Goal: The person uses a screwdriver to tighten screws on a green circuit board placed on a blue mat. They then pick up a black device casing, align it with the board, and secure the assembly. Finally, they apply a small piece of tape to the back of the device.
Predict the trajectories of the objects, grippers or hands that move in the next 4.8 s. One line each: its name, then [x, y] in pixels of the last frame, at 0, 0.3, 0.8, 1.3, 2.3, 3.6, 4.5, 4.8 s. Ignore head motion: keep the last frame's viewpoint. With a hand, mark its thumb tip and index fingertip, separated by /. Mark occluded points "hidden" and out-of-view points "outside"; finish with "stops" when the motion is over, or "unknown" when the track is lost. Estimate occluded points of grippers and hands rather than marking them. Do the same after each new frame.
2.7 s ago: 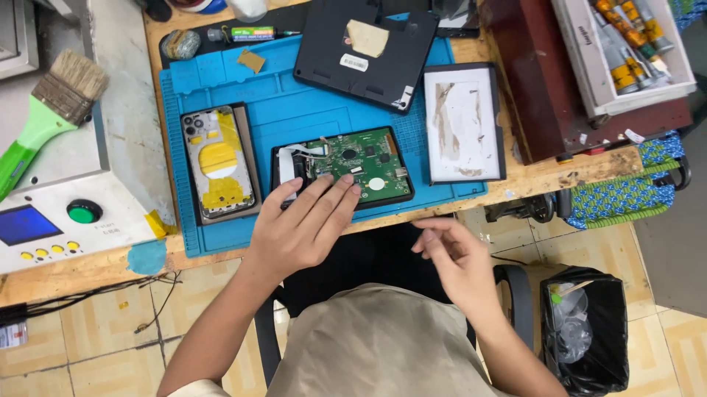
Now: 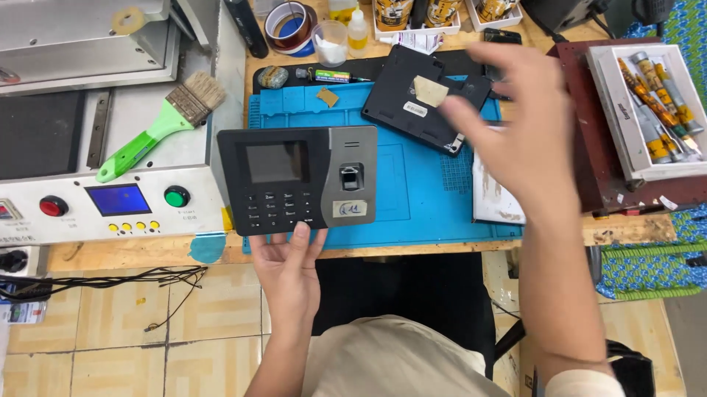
keypad front panel with green circuit board: [298, 179] [282, 190] [258, 195] [280, 193] [463, 209] [500, 211] [382, 200] [382, 200]
black plastic back cover: [425, 97] [422, 98] [432, 123] [416, 218] [378, 223] [390, 209] [364, 207] [364, 207]
left hand: [303, 229]/[267, 201] [287, 240]/[255, 214] [267, 250]/[237, 222] [285, 248]/[246, 217] [436, 288]/[423, 238] [394, 261]/[364, 229] [361, 246]/[305, 218] [373, 245]/[312, 206]
right hand: [468, 108]/[483, 55] [400, 146]/[400, 52] [419, 188]/[453, 86] [410, 262]/[398, 274] [460, 287]/[500, 177] [498, 262]/[497, 175] [386, 253]/[374, 181] [384, 252]/[374, 182]

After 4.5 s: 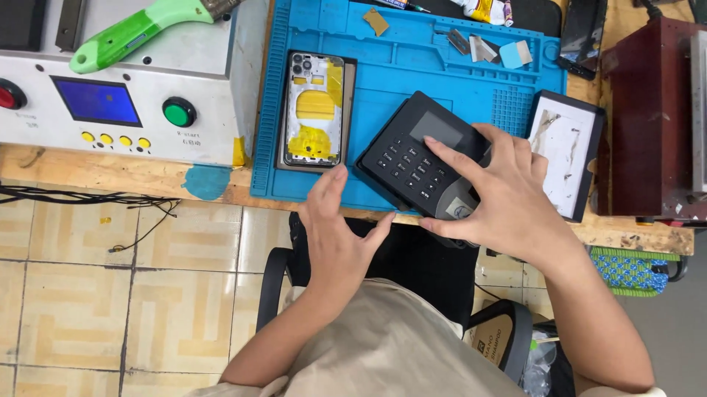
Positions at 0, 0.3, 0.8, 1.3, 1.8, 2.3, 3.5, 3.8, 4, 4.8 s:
keypad front panel with green circuit board: [433, 165] [433, 165] [425, 166] [485, 149] [484, 160] [520, 160] [536, 155] [475, 132] [452, 151] [438, 191]
black plastic back cover: [411, 171] [411, 171] [409, 171] [462, 159] [459, 163] [489, 165] [504, 150] [441, 117] [421, 127] [421, 147]
left hand: [393, 213]/[341, 172] [405, 214]/[350, 157] [409, 209]/[349, 152] [481, 178]/[401, 103] [467, 190]/[377, 75] [437, 155]/[438, 83] [486, 147]/[471, 61] [482, 181]/[420, 82] [439, 171]/[391, 105] [411, 215]/[382, 134]
right hand: [424, 227]/[427, 140] [423, 226]/[426, 142] [417, 223]/[421, 139] [506, 178]/[465, 132] [498, 207]/[470, 110] [533, 200]/[486, 130] [526, 204]/[497, 114] [450, 209]/[495, 100] [414, 209]/[475, 128] [530, 178]/[495, 171]

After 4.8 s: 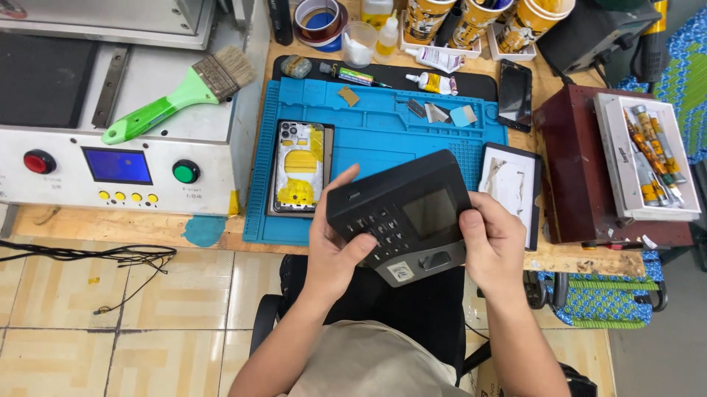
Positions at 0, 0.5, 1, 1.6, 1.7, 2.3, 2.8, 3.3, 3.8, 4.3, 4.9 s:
keypad front panel with green circuit board: [404, 224] [445, 190] [449, 175] [444, 238] [445, 245] [434, 252] hidden hidden hidden hidden hidden
black plastic back cover: [387, 187] [384, 185] [381, 159] [430, 214] [431, 220] [412, 205] [396, 217] [410, 197] [408, 183] stops
left hand: [382, 243]/[355, 179] [402, 219]/[420, 190] [422, 207]/[427, 177] [422, 241]/[420, 203] [428, 246]/[426, 208] [401, 234]/[416, 216] [383, 254]/[376, 228] [389, 250]/[410, 228] [381, 238]/[395, 205] [376, 234]/[387, 206] [372, 238]/[389, 213]
right hand: [477, 209]/[451, 206] [484, 168]/[463, 180] [502, 170]/[490, 158] [466, 221]/[470, 201] [467, 225]/[470, 204] [460, 210]/[464, 202] [549, 221]/[541, 200] [550, 222]/[539, 204] [529, 203]/[533, 208] [493, 179]/[491, 165] [383, 126]/[379, 121]

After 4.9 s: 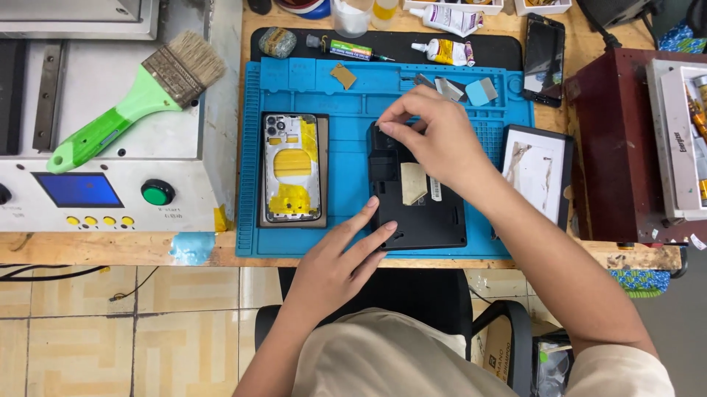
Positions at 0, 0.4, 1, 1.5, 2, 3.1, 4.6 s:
right hand: [388, 124]/[383, 120] [375, 123]/[373, 121] [484, 126]/[473, 113] [570, 178]/[571, 167] [551, 160]/[547, 150] [561, 134]/[557, 129] [477, 231]/[476, 226]

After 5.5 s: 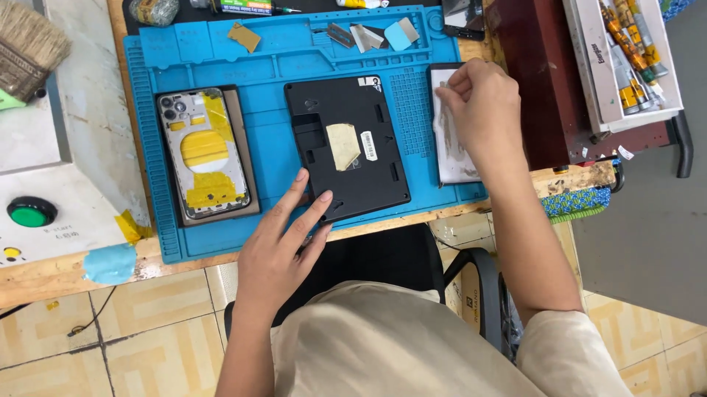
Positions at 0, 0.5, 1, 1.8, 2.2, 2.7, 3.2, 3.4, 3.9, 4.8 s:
black tray with white lining: [462, 126] [462, 126] [462, 126] [462, 126] [462, 126] [462, 126] [462, 126] [462, 126] [467, 135] [283, 217]
black screwdriver: hidden hidden hidden hidden hidden hidden outside [510, 147] [458, 180] [384, 261]
left hand: [328, 225]/[329, 195] [320, 220]/[321, 191] [321, 225]/[312, 186] [395, 319]/[388, 322] [404, 355]/[402, 354] [376, 355]/[390, 328] [355, 232]/[347, 187] [352, 224]/[347, 180] [354, 227]/[348, 185] [176, 304]/[124, 228]
right hand: [442, 91]/[452, 90] [373, 183]/[378, 178] [328, 219]/[318, 217] [570, 9]/outside outside unknown

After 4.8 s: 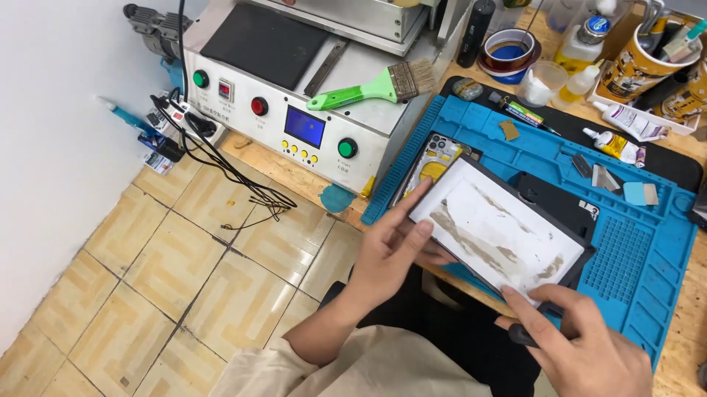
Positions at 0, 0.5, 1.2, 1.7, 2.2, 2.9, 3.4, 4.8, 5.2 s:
black tray with white lining: [499, 234] [247, 73] hidden hidden hidden hidden [453, 41] stops
black screwdriver: [532, 329] [682, 329] [677, 316] [635, 305] [635, 315] [628, 309] [617, 309] [633, 320] [629, 322]
left hand: [426, 228]/[422, 177] [185, 115]/[187, 115] [378, 263]/[379, 230] [538, 291]/[549, 271] [633, 335]/[656, 295] [635, 329]/[656, 289] [629, 333]/[652, 271] [635, 342]/[680, 281] [624, 334]/[654, 287]
right hand: [527, 326]/[516, 289] outside [653, 318]/outside [633, 329]/[641, 309] [655, 332]/[659, 324] [648, 327]/[656, 316] [640, 322]/[649, 308] [638, 330]/[645, 314] [645, 334]/[655, 306]

